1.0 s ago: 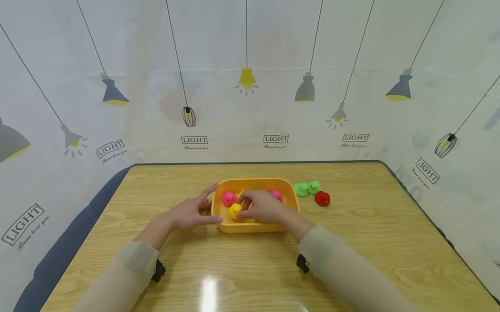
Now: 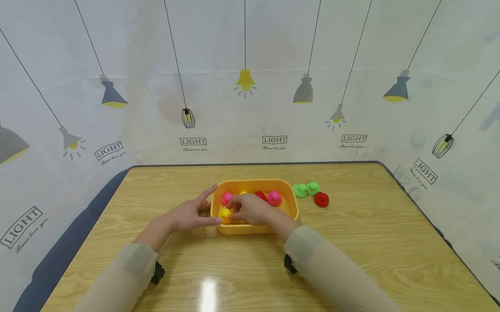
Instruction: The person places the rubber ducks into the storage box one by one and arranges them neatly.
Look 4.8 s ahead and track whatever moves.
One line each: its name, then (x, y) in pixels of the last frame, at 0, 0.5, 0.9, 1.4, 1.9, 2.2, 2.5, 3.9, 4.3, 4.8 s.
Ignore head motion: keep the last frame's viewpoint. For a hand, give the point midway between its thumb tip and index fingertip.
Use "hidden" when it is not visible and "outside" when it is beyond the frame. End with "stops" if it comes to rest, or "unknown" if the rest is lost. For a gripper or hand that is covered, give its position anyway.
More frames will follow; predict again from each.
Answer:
red rubber duck: (321, 199) (321, 199) (321, 199) (321, 199) (321, 199) (321, 199) (321, 199) (320, 199) (306, 197) (281, 202)
right hand: (231, 212) (233, 210) (248, 205) (284, 201) (317, 204) (327, 202) (328, 197) (319, 197) (307, 198) (283, 202)

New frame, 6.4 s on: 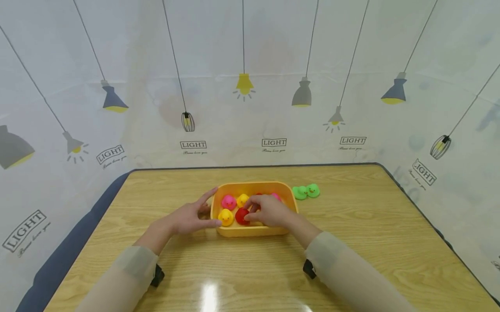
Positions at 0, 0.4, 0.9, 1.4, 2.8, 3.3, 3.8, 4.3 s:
right hand: (245, 212) (244, 212) (247, 211) (270, 202) (314, 191) (308, 187) (311, 187) (313, 187)

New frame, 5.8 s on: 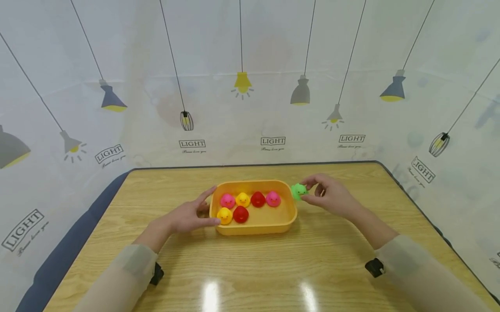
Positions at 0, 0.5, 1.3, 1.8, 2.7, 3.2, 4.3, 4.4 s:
green rubber duck: (298, 192) (275, 201) (257, 205) (256, 210) stops
right hand: (300, 191) (277, 200) (259, 203) (257, 207) (258, 212) (258, 210) (259, 204) (262, 200)

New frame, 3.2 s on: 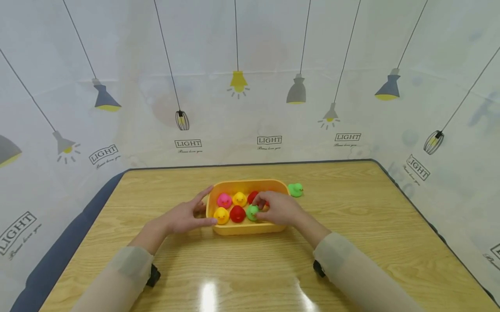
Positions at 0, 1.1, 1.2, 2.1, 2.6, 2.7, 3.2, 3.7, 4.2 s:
right hand: (255, 209) (256, 203) (259, 200) (314, 199) (314, 187) (312, 185) (299, 184) (297, 187) (297, 189)

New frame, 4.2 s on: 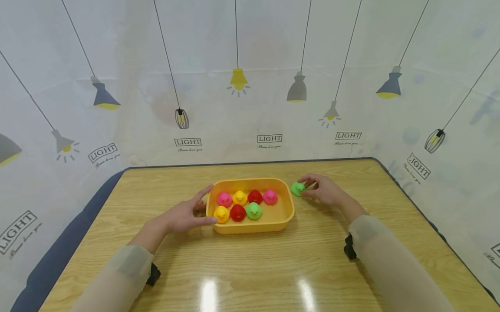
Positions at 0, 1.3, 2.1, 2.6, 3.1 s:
green rubber duck: (298, 188) (293, 191) (275, 204) (273, 210) (271, 211)
right hand: (298, 187) (294, 191) (276, 202) (273, 208) (272, 209)

